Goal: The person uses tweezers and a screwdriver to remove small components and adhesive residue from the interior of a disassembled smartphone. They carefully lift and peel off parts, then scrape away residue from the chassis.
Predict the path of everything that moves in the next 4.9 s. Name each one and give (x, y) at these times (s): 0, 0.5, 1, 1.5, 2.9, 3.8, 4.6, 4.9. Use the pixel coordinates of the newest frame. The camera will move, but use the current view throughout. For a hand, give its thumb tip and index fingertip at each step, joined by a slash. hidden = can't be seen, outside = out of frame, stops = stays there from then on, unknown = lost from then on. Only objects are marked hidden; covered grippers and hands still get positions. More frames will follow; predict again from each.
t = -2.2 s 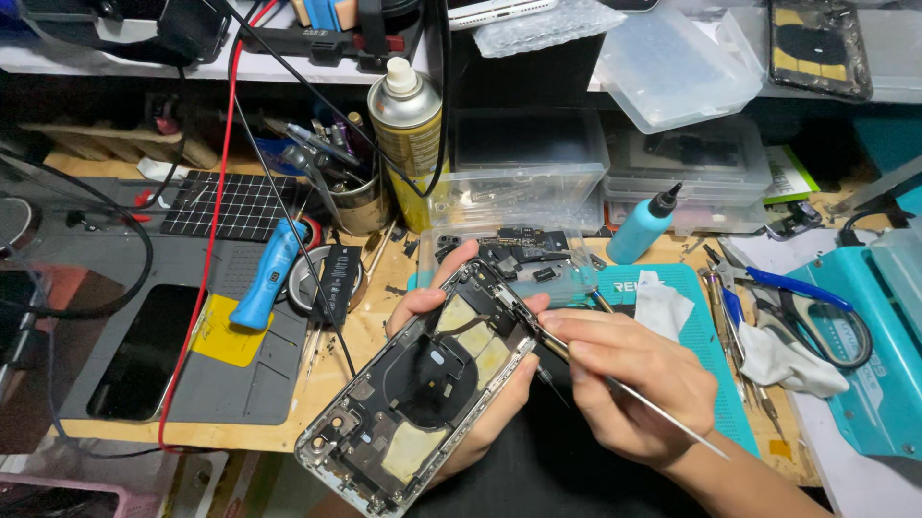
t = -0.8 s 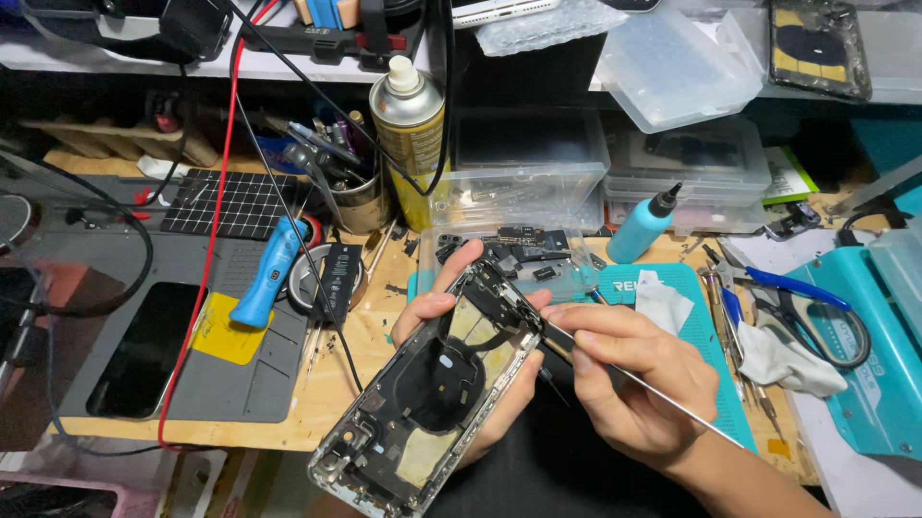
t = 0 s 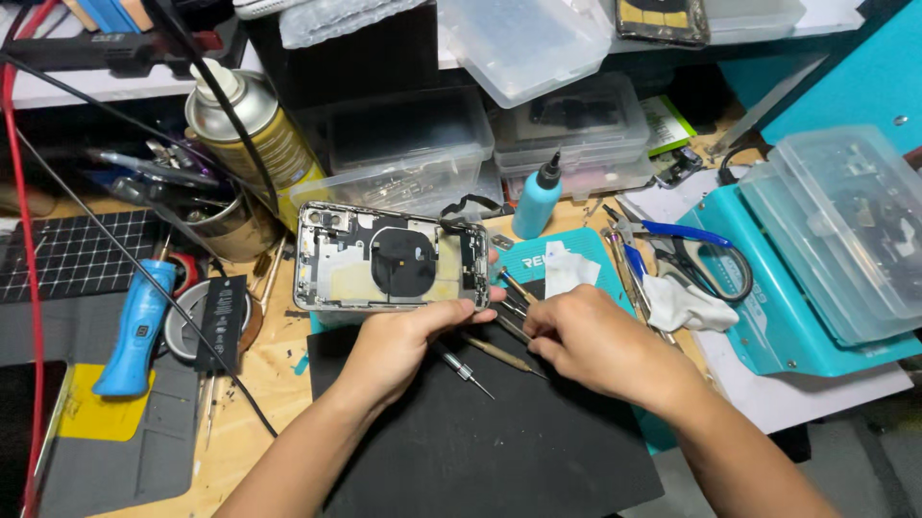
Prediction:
open smartphone chassis: (392, 260) (383, 266) (371, 261) (368, 261) (386, 267) (373, 261) (378, 264) (380, 265)
flat metal pry tool: (516, 332) (498, 356) stops
curved metal tweezers: (513, 308) (508, 306) (492, 304) (477, 308) (487, 317) (476, 315) stops
left hand: (462, 302)/(479, 260) (446, 304)/(471, 299) (459, 309)/(465, 307) (450, 300)/(461, 296) (466, 317)/(475, 297) (453, 307)/(466, 285) stops
right hand: (536, 348)/(535, 338) (524, 318)/(536, 305) (522, 321)/(511, 293) (503, 320)/(495, 301) (507, 324)/(504, 314) (510, 325)/(501, 306) (506, 326)/(500, 317) (510, 319)/(506, 312)

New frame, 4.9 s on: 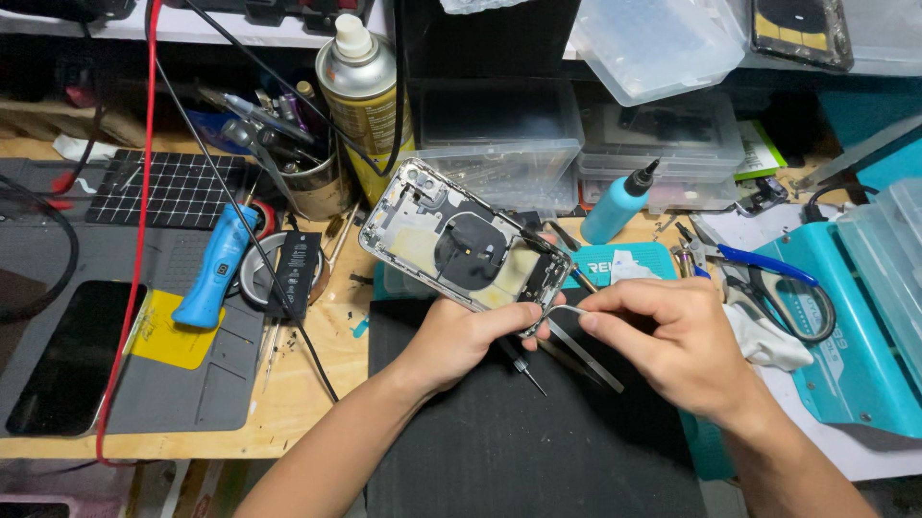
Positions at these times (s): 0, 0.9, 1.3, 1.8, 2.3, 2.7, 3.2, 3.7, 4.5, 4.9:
open smartphone chassis: (465, 245) (464, 251) (454, 240) (468, 239) (496, 250) (528, 259) (542, 270) (530, 267) (519, 265) (523, 267)
flat metal pry tool: (585, 355) (585, 355) (566, 329) (569, 325) (615, 272) (697, 273) (640, 288) (598, 288) (589, 284) (587, 280)
curved metal tweezers: (568, 309) (584, 302) (594, 313) (607, 327) (622, 342) stops
left hand: (535, 307)/(548, 274) (529, 295)/(541, 293) (520, 296)/(515, 207) (487, 283)/(532, 214) (419, 214)/(562, 245) (459, 230)/(568, 264) (481, 245)/(571, 275) (470, 230)/(574, 276) (467, 223)/(569, 266) (470, 223)/(571, 267)
right hand: (588, 319)/(584, 311) (596, 321)/(604, 310) (579, 344)/(579, 330) (584, 347)/(590, 337) (617, 310)/(626, 301) (681, 276)/(700, 231) (641, 280)/(642, 270) (604, 278)/(604, 272) (606, 267)/(602, 257) (603, 260)/(594, 254)

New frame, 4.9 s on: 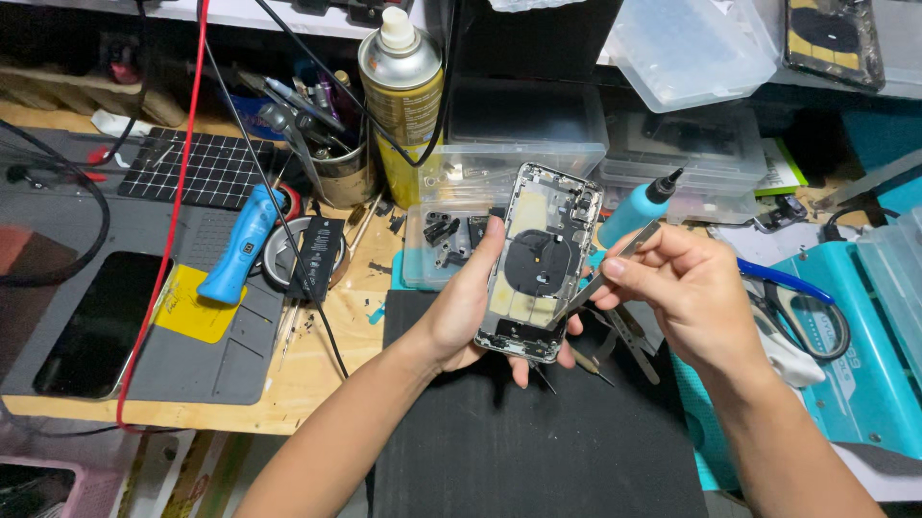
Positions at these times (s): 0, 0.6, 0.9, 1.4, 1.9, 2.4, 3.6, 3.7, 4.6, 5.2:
open smartphone chassis: (539, 263) (542, 266) (543, 266) (541, 266) (538, 263) (530, 253) (525, 249) (524, 249) (523, 247) (509, 238)
left hand: (491, 217)/(586, 266) (499, 223)/(583, 287) (500, 223)/(582, 286) (497, 222)/(583, 276) (495, 221)/(581, 274) (481, 217)/(573, 258) (472, 216)/(571, 255) (472, 215)/(570, 255) (469, 212)/(569, 246) (451, 212)/(554, 248)
right hand: (618, 262)/(609, 256) (605, 263)/(599, 261) (604, 265)/(599, 262) (600, 269)/(595, 266) (599, 265)/(592, 260) (600, 259)/(600, 264) (593, 261)/(596, 262) (595, 261)/(598, 263) (604, 256)/(597, 254) (606, 259)/(601, 254)

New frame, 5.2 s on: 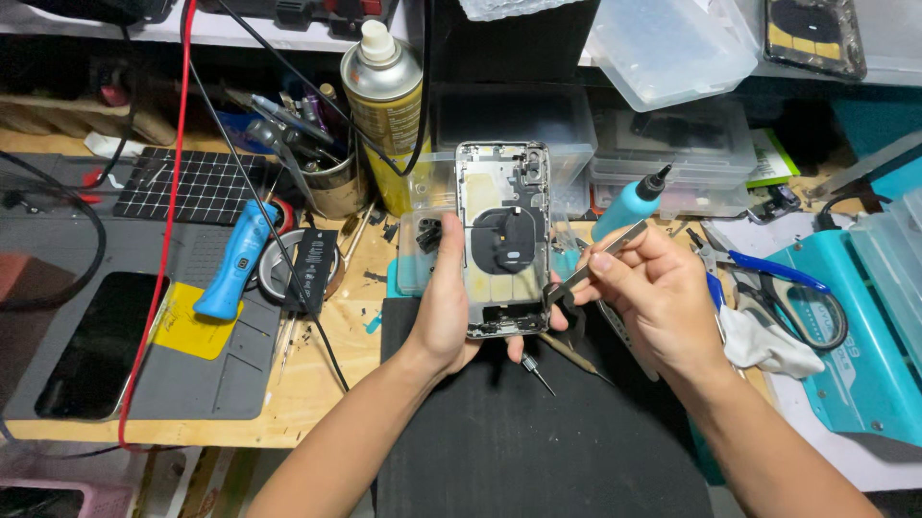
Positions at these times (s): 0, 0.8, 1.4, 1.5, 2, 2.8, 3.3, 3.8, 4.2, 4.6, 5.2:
open smartphone chassis: (503, 239) (509, 242) (466, 330) (465, 336) (492, 369) (492, 374) (493, 368) (491, 362) (487, 354) (492, 363) (483, 354)
flat metal pry tool: (595, 262) (592, 261) (714, 267) (672, 314) (548, 362) (555, 353) (540, 357) (496, 320) (489, 316) (488, 317) (546, 340)
left hand: (444, 215)/(548, 247) (447, 214)/(556, 245) (532, 355)/(478, 236) (532, 351)/(465, 239) (524, 349)/(467, 275) (524, 353)/(465, 276) (512, 340)/(464, 273) (505, 339)/(467, 278) (506, 340)/(462, 273) (509, 339)/(465, 284) (514, 338)/(458, 267)
right hand: (600, 256)/(595, 252) (600, 255)/(593, 251) (732, 281)/(749, 261) (686, 325)/(688, 305) (547, 362)/(534, 342) (539, 342)/(533, 326) (527, 346)/(521, 325) (520, 351)/(511, 325) (510, 345)/(502, 318) (512, 352)/(501, 323) (525, 329)/(517, 304)

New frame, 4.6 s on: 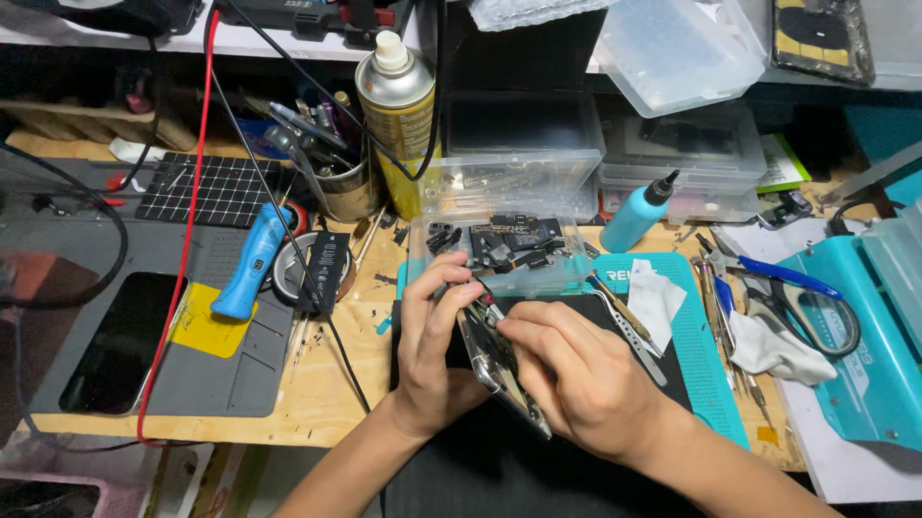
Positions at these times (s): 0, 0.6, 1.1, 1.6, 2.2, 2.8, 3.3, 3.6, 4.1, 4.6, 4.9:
open smartphone chassis: (500, 363) (491, 353) (496, 360) (492, 361) (476, 356) (485, 363) (480, 357) (490, 362) (487, 357) (465, 337) (446, 323)
flat metal pry tool: (496, 317) (553, 340) (504, 321) (499, 322) (492, 324) (493, 327) (513, 304) (552, 347) (492, 319) (507, 326) (563, 343)
left hand: (516, 340)/(474, 284) (522, 338)/(467, 268) (518, 340)/(474, 274) (512, 335)/(467, 275) (497, 325)/(457, 274) (499, 331)/(461, 284) (515, 332)/(456, 277) (517, 332)/(464, 277) (497, 321)/(454, 273) (502, 320)/(438, 248) (513, 338)/(433, 229)
right hand: (519, 351)/(509, 322) (532, 329)/(524, 304) (524, 344)/(517, 319) (520, 342)/(514, 319) (517, 353)/(506, 328) (524, 355)/(509, 330) (541, 322)/(534, 302) (537, 337)/(530, 312) (517, 346)/(505, 324) (531, 355)/(527, 333) (595, 358)/(589, 339)

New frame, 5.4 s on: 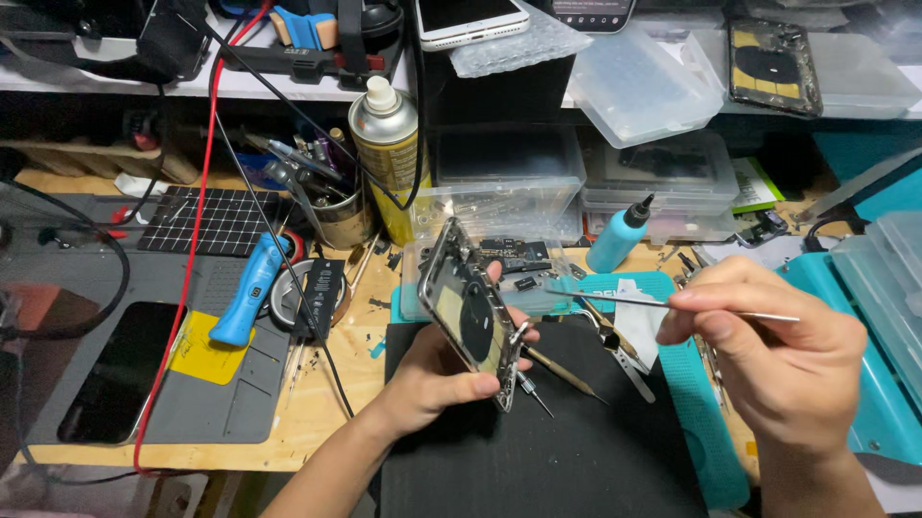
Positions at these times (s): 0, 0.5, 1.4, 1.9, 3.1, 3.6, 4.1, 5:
open smartphone chassis: (470, 312) (507, 277) (490, 258) (500, 271) (458, 258) (385, 379) (420, 358) (430, 367)
flat metal pry tool: (671, 305) (623, 284) (611, 270) hidden (594, 312) (559, 303) (526, 332) (494, 321)
left hand: (491, 377)/(495, 273) (451, 257)/(537, 290) (459, 268)/(516, 276) (448, 265)/(534, 287) (474, 313)/(491, 256) (481, 374)/(418, 281) (497, 332)/(430, 271) (503, 342)/(424, 269)
right hand: (700, 313)/(685, 296) (665, 295)/(657, 275) (637, 301)/(621, 257) (570, 327)/(560, 292) (632, 309)/(609, 299) (601, 354)/(574, 320) (553, 383)/(550, 346) (510, 373)/(510, 343)

